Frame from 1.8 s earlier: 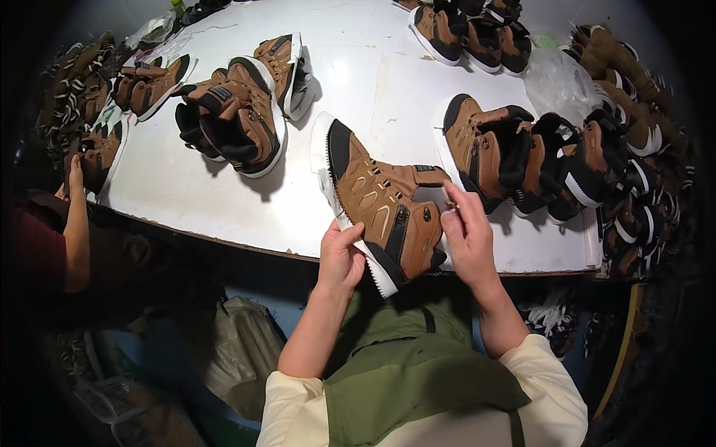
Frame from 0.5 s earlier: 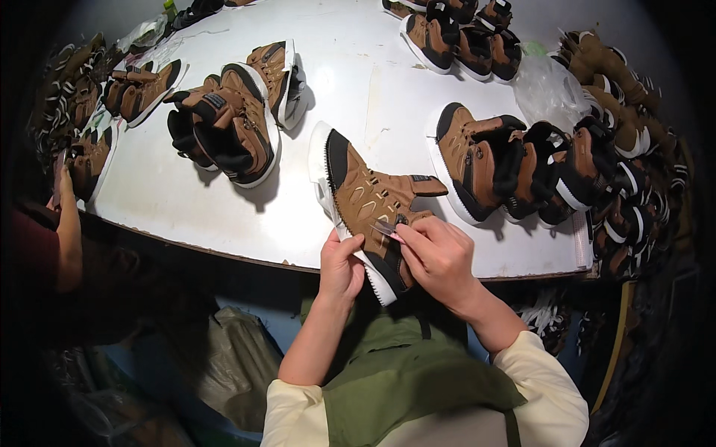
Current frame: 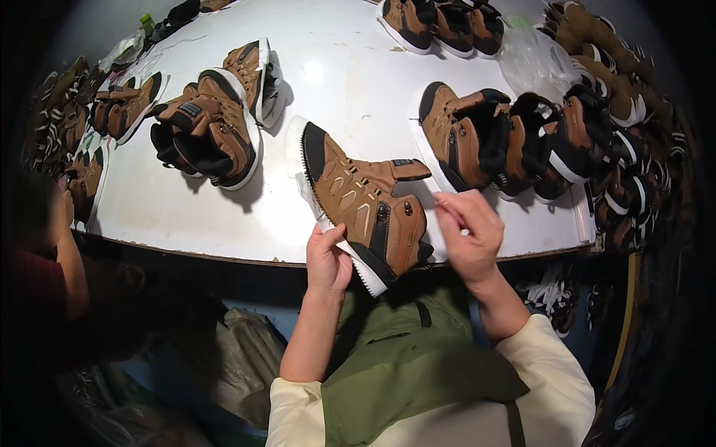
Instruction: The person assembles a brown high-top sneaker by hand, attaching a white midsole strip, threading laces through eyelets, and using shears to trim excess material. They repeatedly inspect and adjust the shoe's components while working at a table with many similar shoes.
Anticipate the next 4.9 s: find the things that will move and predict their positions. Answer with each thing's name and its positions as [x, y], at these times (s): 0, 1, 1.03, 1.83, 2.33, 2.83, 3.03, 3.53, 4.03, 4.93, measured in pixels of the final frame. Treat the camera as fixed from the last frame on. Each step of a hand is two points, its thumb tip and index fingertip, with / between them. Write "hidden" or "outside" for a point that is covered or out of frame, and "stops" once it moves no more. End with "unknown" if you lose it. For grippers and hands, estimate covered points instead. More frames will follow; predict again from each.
brown high-top sneaker: [358, 208] [284, 235] [284, 237] [297, 238] [296, 220] [330, 214] [327, 214] [334, 209] [343, 211] [345, 215]
pink thread snips: [436, 198] [349, 323] [344, 324] [343, 315] [352, 302] [381, 221] [361, 235] [368, 231] [377, 242] [427, 224]
left hand: [341, 227]/[340, 203] [296, 270]/[296, 239] [296, 271]/[295, 240] [302, 267]/[306, 241] [284, 242]/[291, 224] [306, 223]/[312, 212] [309, 229]/[311, 214] [316, 227]/[317, 214] [298, 219]/[290, 199] [273, 292]/[256, 274]
right hand: [438, 210]/[437, 197] [363, 307]/[364, 301] [359, 310]/[359, 304] [367, 312]/[364, 302] [383, 296]/[375, 288] [400, 231]/[398, 223] [375, 237]/[376, 230] [385, 233]/[386, 227] [391, 245]/[388, 239] [420, 228]/[419, 223]

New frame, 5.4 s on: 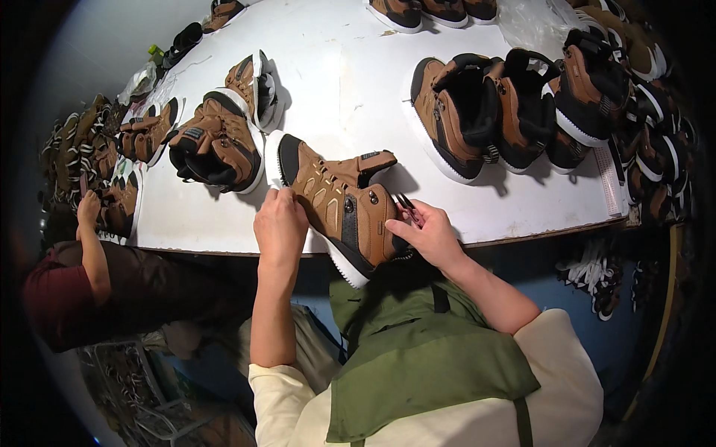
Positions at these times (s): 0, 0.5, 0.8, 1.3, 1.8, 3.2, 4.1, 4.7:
pink thread snips: [409, 210] [413, 210] [400, 209] [513, 198] stops
sheet of red arrow stickers: [612, 184] [612, 184] [612, 184] [612, 184] [604, 168] [552, 191] [542, 197] [535, 199]
left hand: [292, 202]/[289, 198] [308, 312]/[296, 308] [288, 298]/[284, 293] [307, 235]/[306, 226] [386, 250]/[391, 242] [483, 211]/[484, 198] [480, 213]/[484, 203] [477, 217]/[477, 206]
right hand: [388, 221]/[394, 218] [392, 217]/[390, 215] [400, 214]/[400, 208] [524, 196]/[530, 187] [600, 171]/[605, 174] [502, 216]/[484, 198] [496, 217]/[486, 199] [495, 220]/[486, 202]

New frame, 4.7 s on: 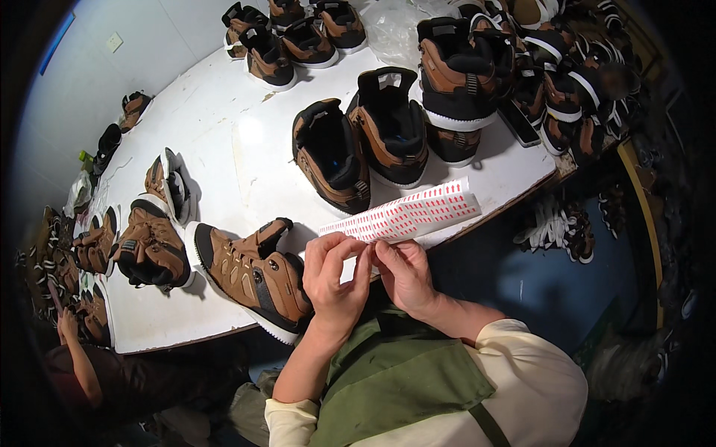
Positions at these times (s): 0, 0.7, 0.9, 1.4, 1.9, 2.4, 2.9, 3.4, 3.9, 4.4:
sheet of red arrow stickers: [405, 217] [430, 201] [461, 186] stops
small arrow sticker: [370, 242] [342, 289] [251, 308] [228, 298] hidden hidden hidden hidden [248, 291] [250, 294]
left hand: [367, 250]/[356, 243] [348, 288]/[340, 282] [251, 312]/[245, 310] [225, 304]/[221, 301] [233, 296]/[231, 290] [239, 295]/[237, 291] [243, 290]/[238, 285] [239, 281]/[233, 275] [248, 308]/[239, 296] [243, 302]/[242, 283]
right hand: [383, 247]/[368, 235] [438, 214]/[429, 209] [469, 188]/[464, 185] [398, 238]/[393, 215] [293, 285]/[297, 246] [294, 285]/[295, 245] [290, 287]/[294, 249] [290, 283]/[290, 249] [292, 286]/[290, 256] [298, 287]/[293, 253]

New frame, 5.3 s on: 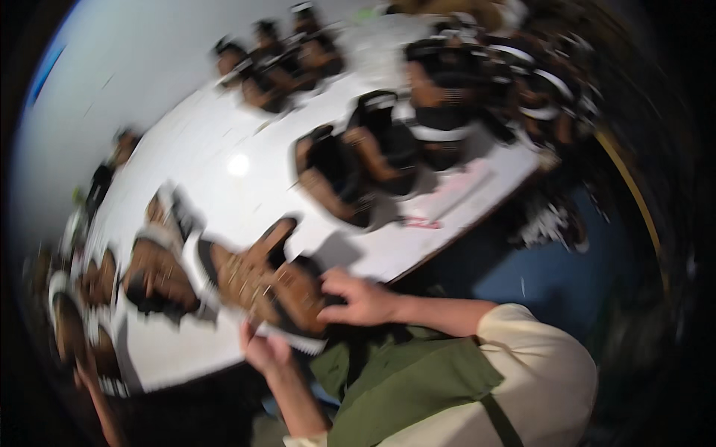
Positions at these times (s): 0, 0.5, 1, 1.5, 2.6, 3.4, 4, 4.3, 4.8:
brown high-top sneaker: [260, 285] [268, 275] [266, 276] [270, 275] [278, 275] [263, 281] [231, 316] stops
left hand: [246, 316]/[250, 296] [253, 292]/[257, 273] [257, 292]/[254, 272] [262, 294]/[256, 273] [275, 297]/[271, 280] [276, 294]/[269, 280] [245, 312]/[253, 284] stops
right hand: [324, 317]/[328, 294] [321, 287]/[324, 277] [318, 286]/[328, 277] [323, 286]/[331, 275] [344, 291]/[341, 278] [334, 301]/[331, 285] [294, 389]/[281, 381] stops

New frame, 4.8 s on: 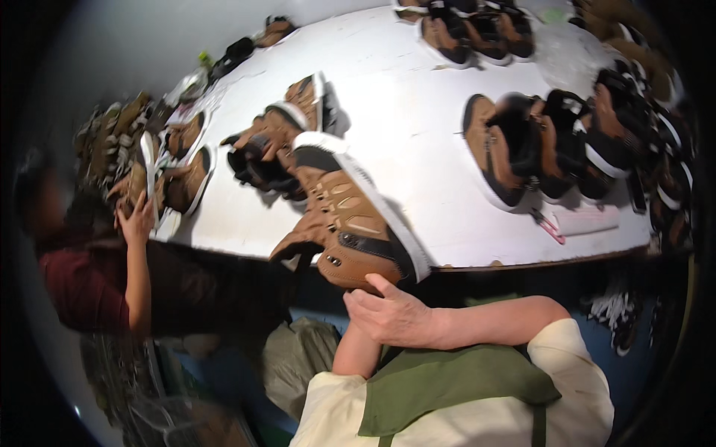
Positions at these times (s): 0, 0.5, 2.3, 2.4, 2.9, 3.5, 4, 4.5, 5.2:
brown high-top sneaker: [350, 218] [358, 149] hidden hidden hidden hidden hidden hidden hidden
brown high-top sneaker: [272, 145] [272, 145] [272, 145] [272, 145] [284, 186] [367, 195] [393, 207] [398, 201] [396, 208]
left hand: [355, 225]/[373, 204] [347, 184]/[364, 154] [328, 232]/[314, 221] [302, 194]/[279, 185] [318, 233]/[299, 233] [354, 260]/[345, 250] [345, 243]/[348, 232] stops
right hand: [365, 318]/[359, 305] [448, 292]/[450, 279] [641, 95]/[638, 83] [569, 142]/[564, 125] [377, 199]/[378, 195] [411, 179]/[392, 183] [433, 187]/[411, 193] [438, 191]/[414, 198] [440, 188]/[417, 198]

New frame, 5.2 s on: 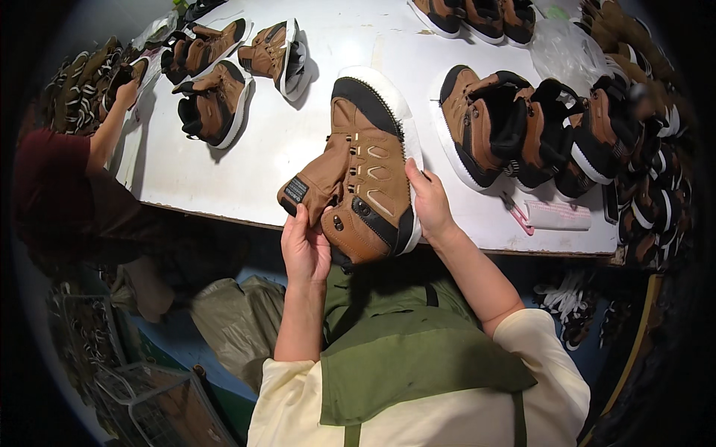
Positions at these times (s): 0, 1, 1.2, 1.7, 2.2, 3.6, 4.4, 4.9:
brown high-top sneaker: [361, 173] [371, 171] [373, 172] [373, 178] [382, 172] [367, 205] [371, 210] [391, 225]
left hand: [297, 207]/[307, 192] [304, 217]/[310, 196] [306, 219]/[310, 197] [317, 192]/[310, 193] [394, 160]/[387, 155] [322, 175]/[353, 160] [333, 182]/[355, 172] [364, 186]/[389, 182]
right hand: [412, 158]/[385, 164] [420, 164]/[392, 164] [419, 164]/[392, 164] [402, 175]/[386, 181] [404, 191]/[394, 188] [423, 188]/[398, 185] [442, 195]/[415, 187] [446, 171]/[427, 165]

